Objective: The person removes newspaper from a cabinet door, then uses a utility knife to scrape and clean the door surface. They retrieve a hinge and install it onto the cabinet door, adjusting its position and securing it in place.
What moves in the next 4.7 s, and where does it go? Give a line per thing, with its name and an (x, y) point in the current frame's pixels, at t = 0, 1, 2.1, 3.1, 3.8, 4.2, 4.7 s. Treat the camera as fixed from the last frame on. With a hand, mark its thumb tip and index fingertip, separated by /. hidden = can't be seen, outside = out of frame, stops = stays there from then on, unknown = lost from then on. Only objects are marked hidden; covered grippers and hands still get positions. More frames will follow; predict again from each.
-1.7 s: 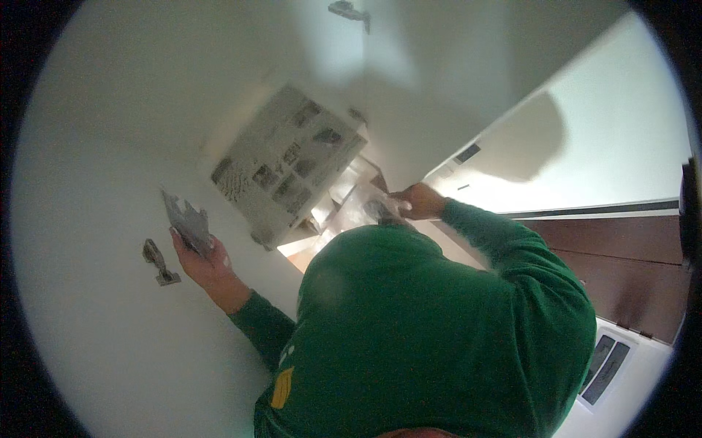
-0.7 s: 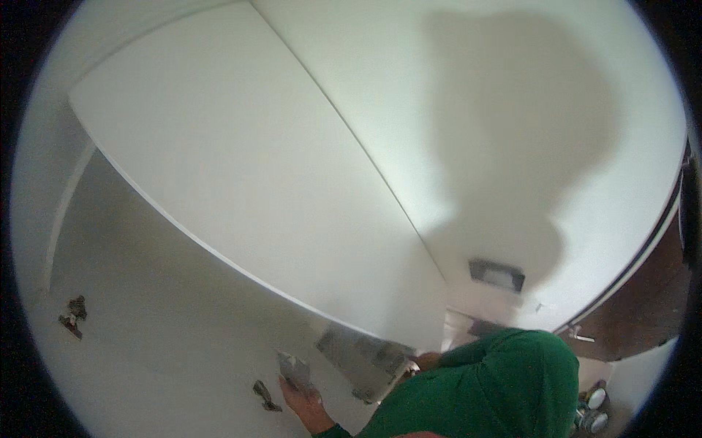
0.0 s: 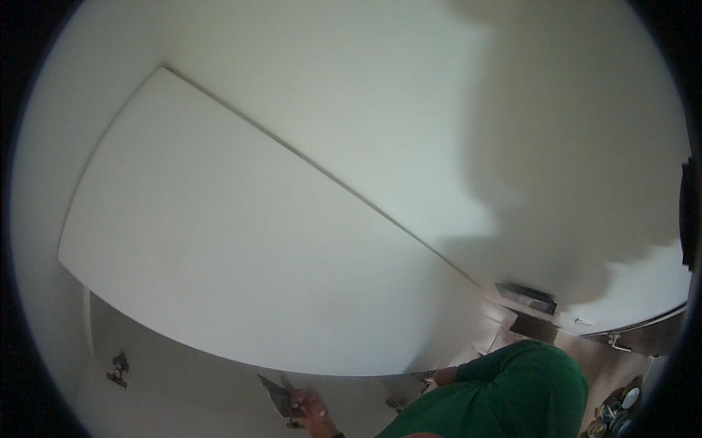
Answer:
large metal scraper blade: (281, 396) (334, 396) (391, 430) outside outside (426, 424) outside
small metal scraper blade: hidden hidden hidden (448, 315) (478, 321) (481, 327) (453, 339)
white cabinet door: (252, 241) (320, 182) (539, 180) (491, 282) stops
left hand: (297, 392)/(300, 382) (324, 400)/(324, 382) (373, 431)/(384, 422) outside outside (410, 427)/(413, 427) outside/(394, 435)
right hand: (425, 388)/(415, 374) (431, 383)/(420, 379) (508, 336)/(513, 320) (456, 322)/(451, 299) (477, 321)/(479, 318) (481, 328)/(482, 324) (454, 341)/(453, 332)

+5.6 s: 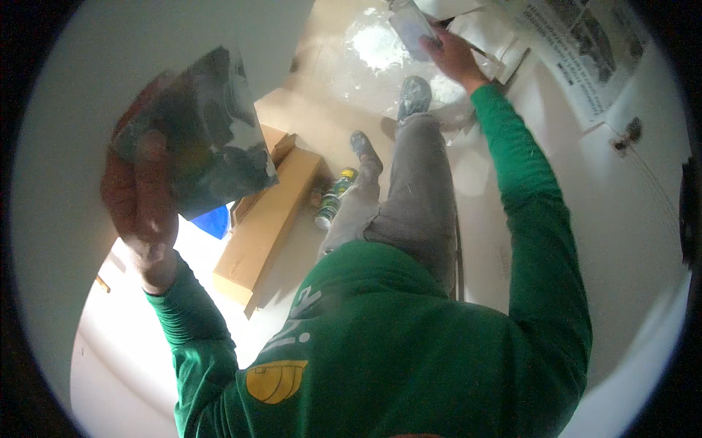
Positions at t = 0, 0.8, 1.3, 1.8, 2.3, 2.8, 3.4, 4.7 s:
large metal scraper blade: (203, 134) (288, 220) (290, 219) (214, 156) (201, 52) outside outside hidden
small metal scraper blade: (412, 31) (345, 80) (264, 167) (256, 82) (207, 40) outside outside hidden
paint-stained wooden box: (400, 66) (400, 66) (400, 66) (400, 66) (400, 66) (400, 66) (400, 66) (423, 74)
left hand: (151, 141)/(159, 90) (273, 228)/(274, 219) (278, 227)/(281, 218) (203, 166)/(206, 155) (186, 55)/(194, 46) outside outside (341, 84)/(354, 89)
right hand: (421, 41)/(425, 24) (346, 95)/(348, 80) (268, 170)/(259, 164) (255, 90)/(257, 77) (197, 43)/(204, 37) (331, 77)/(336, 78) (287, 134)/(285, 134) (465, 122)/(482, 127)

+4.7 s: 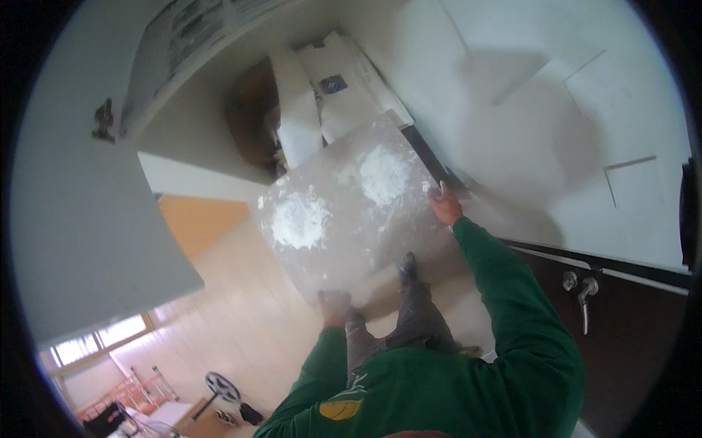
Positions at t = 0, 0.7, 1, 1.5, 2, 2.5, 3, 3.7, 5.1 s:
paint-stained wooden box: (346, 208) (340, 224) (345, 237) (356, 262) (296, 340) (287, 338) (271, 345) stops
newspaper sheets: (186, 38) (186, 38) (186, 38) (186, 38) (186, 38) (186, 38) (186, 38) outside outside
left hand: (316, 293)/(333, 287) (309, 288)/(321, 279) (324, 307)/(335, 297) (340, 345)/(338, 338) (358, 354)/(366, 342) (350, 367)/(360, 364) (349, 264)/(338, 265) outside outside
right hand: (427, 197)/(444, 181) (429, 212)/(446, 195) (429, 218)/(441, 201) (434, 243)/(433, 213) (376, 347)/(367, 316) (457, 236)/(447, 227) (463, 157)/(463, 144) outside outside

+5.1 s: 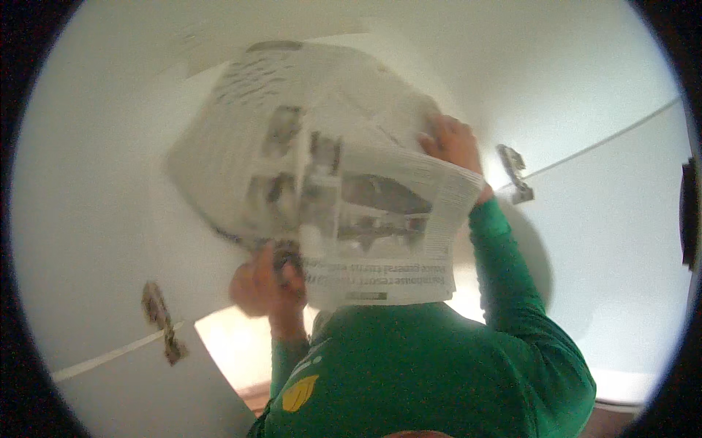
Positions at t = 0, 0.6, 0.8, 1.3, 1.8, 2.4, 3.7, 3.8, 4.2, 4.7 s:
newspaper sheets: (329, 181) (225, 330) (278, 349) (379, 335) (333, 410) outside outside outside outside outside
left hand: (293, 259)/(268, 245) (280, 369)/(258, 337) (298, 360)/(264, 320) (288, 348)/(290, 341) (312, 373)/(288, 358) (216, 434)/(208, 421) outside outside (210, 437)/outside (135, 411)/(142, 412)
right hand: (424, 138)/(435, 115) (422, 278)/(432, 249) (384, 329)/(387, 305) (412, 328)/(399, 327) (349, 357)/(342, 343) outside (149, 306)/(148, 302) (148, 295)/(150, 290) (112, 343)/(114, 339) (93, 340)/(93, 335)

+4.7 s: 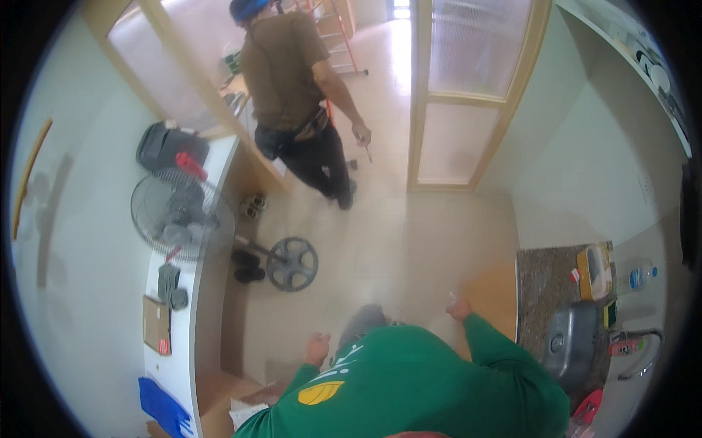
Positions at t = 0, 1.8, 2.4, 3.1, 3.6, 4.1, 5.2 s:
right hand: (444, 309)/(448, 300) (427, 168)/(428, 174) (409, 165)/(413, 169) (414, 159)/(416, 165) (422, 93)/(424, 98) (418, 89)/(421, 91) (299, 35)/(300, 41)

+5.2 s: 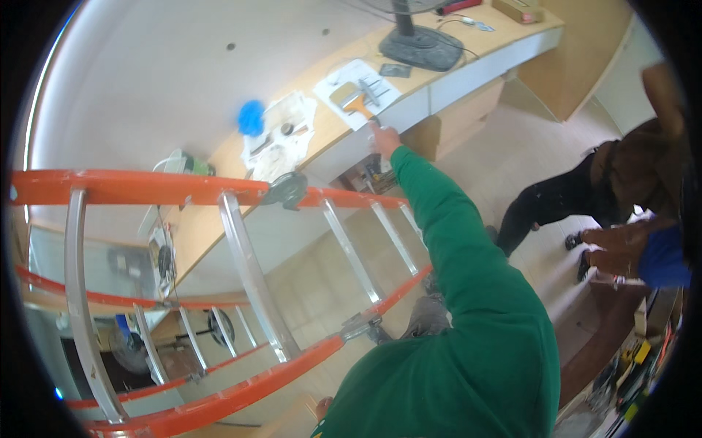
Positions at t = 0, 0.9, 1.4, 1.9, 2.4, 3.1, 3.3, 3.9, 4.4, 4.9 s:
yellow paintbrush: (354, 103) (534, 207) (376, 332) (221, 391) (184, 383) (153, 381) (152, 380) (145, 374) (133, 386) (130, 405)
left hand: (333, 399)/(332, 396) (355, 399)/(357, 396) (311, 404)/(310, 399) (248, 416)/(248, 415) (201, 415)/(204, 414) (228, 410)/(231, 411) (219, 412)/(220, 413) (182, 414)/(184, 413) (155, 406)/(158, 405) (144, 413)/(145, 411)
right hand: (370, 122)/(372, 132) (530, 219)/(537, 207) (372, 337)/(377, 333) (212, 391)/(213, 387) (181, 384)/(183, 380) (153, 383)/(154, 381) (152, 382)/(153, 380) (144, 375)/(144, 373) (132, 387)/(133, 386) (129, 407)/(131, 408)

